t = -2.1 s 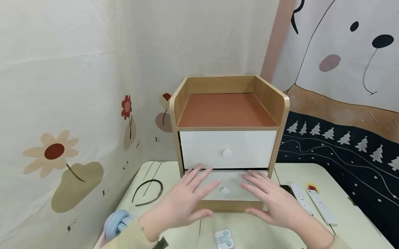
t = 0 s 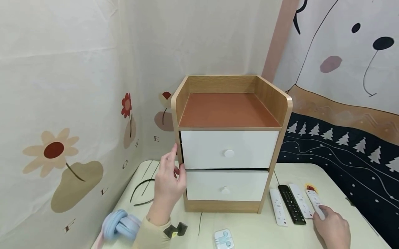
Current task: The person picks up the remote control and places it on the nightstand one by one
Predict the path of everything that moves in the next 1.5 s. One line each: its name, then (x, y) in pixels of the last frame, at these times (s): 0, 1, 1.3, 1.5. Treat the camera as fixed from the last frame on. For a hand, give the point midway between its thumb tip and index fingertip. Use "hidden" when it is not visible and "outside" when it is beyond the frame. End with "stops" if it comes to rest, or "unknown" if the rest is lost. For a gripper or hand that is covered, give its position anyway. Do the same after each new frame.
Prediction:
white remote control: (317, 204) (308, 185) (301, 173) (298, 164)
right hand: (316, 213) (308, 193) (302, 182) (299, 172)

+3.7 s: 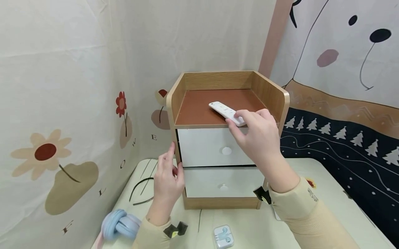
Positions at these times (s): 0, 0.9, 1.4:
white remote control: (228, 113) (208, 104) (199, 101)
right hand: (227, 120) (206, 112) (196, 109)

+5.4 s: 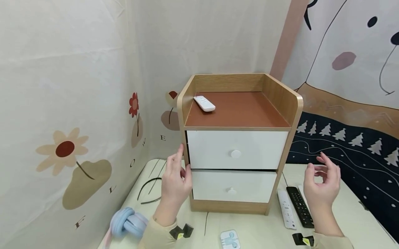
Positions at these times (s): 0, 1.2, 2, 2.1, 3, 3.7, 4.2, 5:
white remote control: (302, 193) (302, 193) (307, 198) (307, 198) (310, 198) (310, 183) (322, 155) (314, 119)
right hand: (313, 161) (310, 194) (308, 204) (308, 204) (309, 200) (309, 182) (319, 154) (312, 123)

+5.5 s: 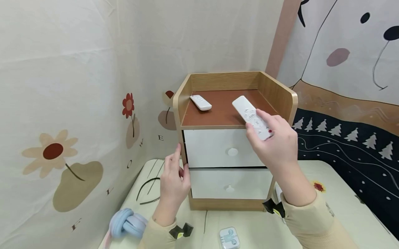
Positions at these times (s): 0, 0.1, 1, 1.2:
white remote control: (253, 118) (248, 118) (227, 108) (223, 106)
right hand: (248, 118) (243, 117) (224, 110) (220, 110)

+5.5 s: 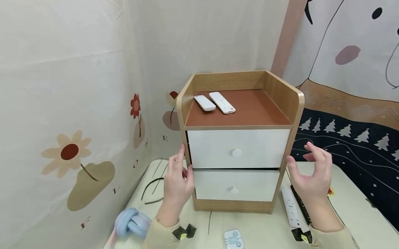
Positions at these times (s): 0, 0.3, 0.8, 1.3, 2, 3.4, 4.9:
black remote control: (300, 204) (300, 204) (300, 204) (300, 204) (302, 197) (304, 195) (307, 155)
right hand: (296, 151) (297, 158) (301, 178) (300, 187) (300, 197) (305, 200) (304, 156)

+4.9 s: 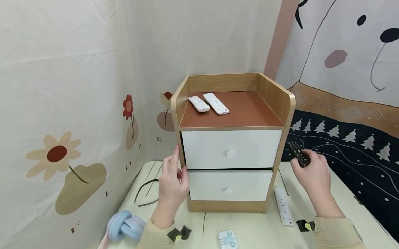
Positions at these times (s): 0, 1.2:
black remote control: (299, 154) (316, 97)
right hand: (295, 156) (314, 101)

